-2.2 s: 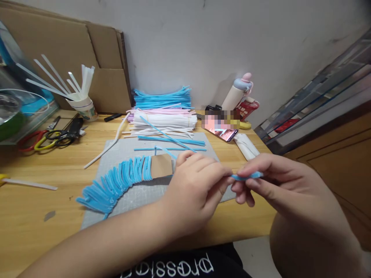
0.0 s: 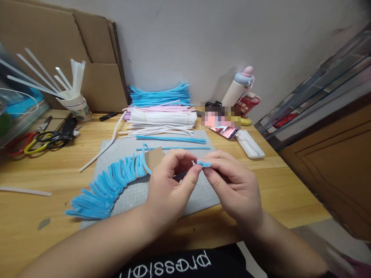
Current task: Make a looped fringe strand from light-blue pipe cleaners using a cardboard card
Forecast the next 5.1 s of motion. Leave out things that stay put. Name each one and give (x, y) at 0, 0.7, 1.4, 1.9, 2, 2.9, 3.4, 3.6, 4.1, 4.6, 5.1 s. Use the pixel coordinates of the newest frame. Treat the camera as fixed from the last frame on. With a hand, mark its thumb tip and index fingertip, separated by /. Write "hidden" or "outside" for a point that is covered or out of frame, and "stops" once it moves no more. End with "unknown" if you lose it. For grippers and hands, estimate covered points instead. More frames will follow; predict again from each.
long light-blue pipe cleaner: (194, 163) (196, 162) (196, 169) (193, 171) (194, 171) (196, 177) (243, 201) (245, 202) (237, 204) (200, 175) (237, 221)
left hand: (198, 167)/(197, 161) (199, 167)/(201, 162) (197, 173)/(195, 180) (196, 173)/(193, 184) (196, 173)/(193, 182) (201, 177)/(215, 178) (199, 182)/(203, 177) (200, 183)/(209, 178) (197, 176)/(200, 176) (191, 173)/(192, 179) (192, 178)/(197, 184)
right hand: (205, 172)/(195, 165) (206, 165)/(203, 167) (192, 172)/(197, 171) (193, 177)/(193, 176) (194, 176)/(193, 176) (211, 182)/(216, 190) (205, 184)/(213, 190) (207, 183)/(214, 190) (205, 179)/(210, 184) (201, 179)/(211, 185) (201, 180)/(207, 180)

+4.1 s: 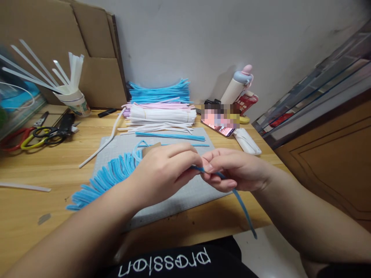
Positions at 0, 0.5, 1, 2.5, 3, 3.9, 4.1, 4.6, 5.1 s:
light-blue looped fringe strand: (109, 175) (109, 175) (109, 175) (109, 175) (109, 175) (109, 175) (109, 175) (109, 175) (134, 168)
long light-blue pipe cleaner: (237, 195) (200, 169) (236, 211) (237, 214) (240, 157) (248, 156) (240, 165) (229, 204) (230, 186)
left hand: (198, 169)/(201, 169) (192, 167)/(192, 173) (193, 171)/(198, 177) (198, 175)/(198, 179) (194, 178)/(195, 185) (191, 181)/(189, 189) (191, 179)/(189, 185) (195, 171)/(193, 168) (140, 173)/(142, 156)
right hand: (206, 172)/(210, 176) (201, 172)/(211, 179) (202, 173)/(207, 174) (206, 178)/(210, 185) (202, 182)/(204, 190) (206, 186)/(203, 191) (203, 183)/(203, 187) (200, 172)/(203, 181) (221, 152)/(222, 140)

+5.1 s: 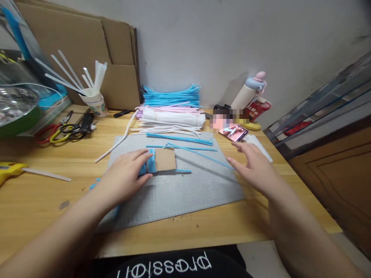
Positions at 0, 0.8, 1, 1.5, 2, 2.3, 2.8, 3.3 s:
light-blue looped fringe strand: (145, 166) (135, 165) (139, 160) (144, 166) (142, 172) (146, 180) (151, 181) (152, 181)
small brown cardboard card: (165, 159) (163, 162) (162, 160) (162, 164) (172, 178) (177, 179) stops
long light-blue pipe cleaner: (223, 164) (223, 164) (223, 164) (242, 195) (317, 254) (313, 244) (307, 239) (303, 237)
left hand: (149, 172)/(152, 155) (131, 181)/(134, 167) (133, 178)/(138, 166) (140, 162)/(143, 166) (152, 155)/(154, 158) (157, 159)/(160, 161) (161, 165)/(166, 161) (167, 165)/(166, 164)
right hand: (229, 157)/(231, 145) (170, 172)/(165, 167) (169, 170)/(165, 168) (172, 163)/(165, 161) (173, 161)/(170, 159) (175, 167)/(172, 161) (179, 163)/(175, 158) (178, 164)/(174, 158)

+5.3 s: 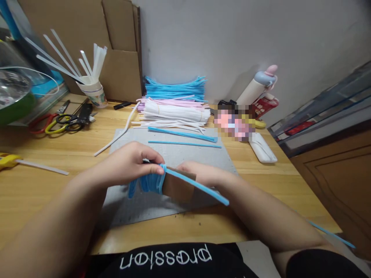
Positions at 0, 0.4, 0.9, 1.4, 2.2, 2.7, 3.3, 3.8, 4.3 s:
light-blue looped fringe strand: (148, 184) (155, 183) (153, 177) (149, 167) (145, 164) (144, 165) (152, 161) (164, 165) (165, 167)
small brown cardboard card: (179, 185) (179, 182) (174, 167) (176, 147) (176, 145) (176, 145) (176, 143) (187, 146) (185, 145)
long light-blue pipe cleaner: (328, 232) (227, 181) (246, 172) (265, 215) (284, 232) (285, 231) (306, 250) (311, 256) hidden
left hand: (164, 171)/(163, 170) (168, 172)/(165, 172) (166, 157)/(166, 158) (162, 143)/(160, 146) (156, 145)/(162, 135) (157, 145)/(161, 141) (159, 145)/(162, 143) (171, 156)/(172, 152) (172, 156)/(172, 153)

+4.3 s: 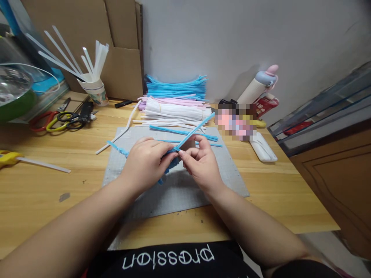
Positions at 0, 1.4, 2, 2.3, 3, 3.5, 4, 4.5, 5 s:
light-blue looped fringe strand: (168, 164) (130, 156) (131, 156) (130, 156) (165, 172) (162, 170) (160, 165) stops
small brown cardboard card: (188, 143) (182, 161) hidden hidden (176, 163) (181, 140) (182, 154) stops
long light-blue pipe cleaner: hidden hidden (205, 168) (242, 137) (249, 162) (248, 179) (256, 179) (258, 179) (260, 182)
left hand: (175, 154)/(175, 151) (177, 159)/(174, 162) (176, 160)/(173, 163) (176, 160)/(172, 163) (172, 155)/(170, 159) (169, 148)/(167, 152) (170, 150)/(171, 148) (167, 154)/(167, 156) (165, 150)/(165, 150)
right hand: (179, 150)/(185, 143) (184, 153)/(188, 155) (187, 163)/(187, 159) (185, 157)/(184, 159) (179, 155)/(178, 157) (178, 166)/(171, 148) (184, 152)/(181, 152) (185, 152)/(182, 151) (182, 158)/(178, 150)

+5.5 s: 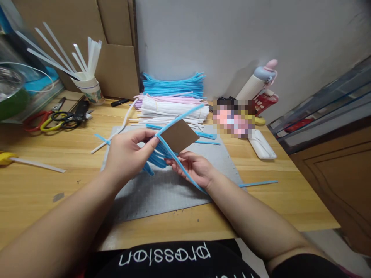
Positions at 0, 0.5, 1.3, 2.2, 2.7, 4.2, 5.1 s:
light-blue looped fringe strand: (155, 158) (156, 158) (155, 159) (156, 157) (158, 157) (157, 163) (158, 185)
long light-blue pipe cleaner: (255, 184) (261, 190) (264, 194) (263, 196) (261, 196) (282, 203) (261, 185)
left hand: (157, 138)/(161, 137) (159, 140)/(163, 139) (158, 139)/(163, 136) (158, 139)/(163, 137) (159, 139)/(163, 137) (159, 150)/(150, 151) (164, 169)/(162, 175)
right hand: (177, 157)/(174, 152) (179, 162)/(173, 149) (180, 158)/(173, 151) (178, 159)/(177, 154) (175, 160)/(176, 150) (173, 159)/(172, 156) (167, 169)/(170, 171)

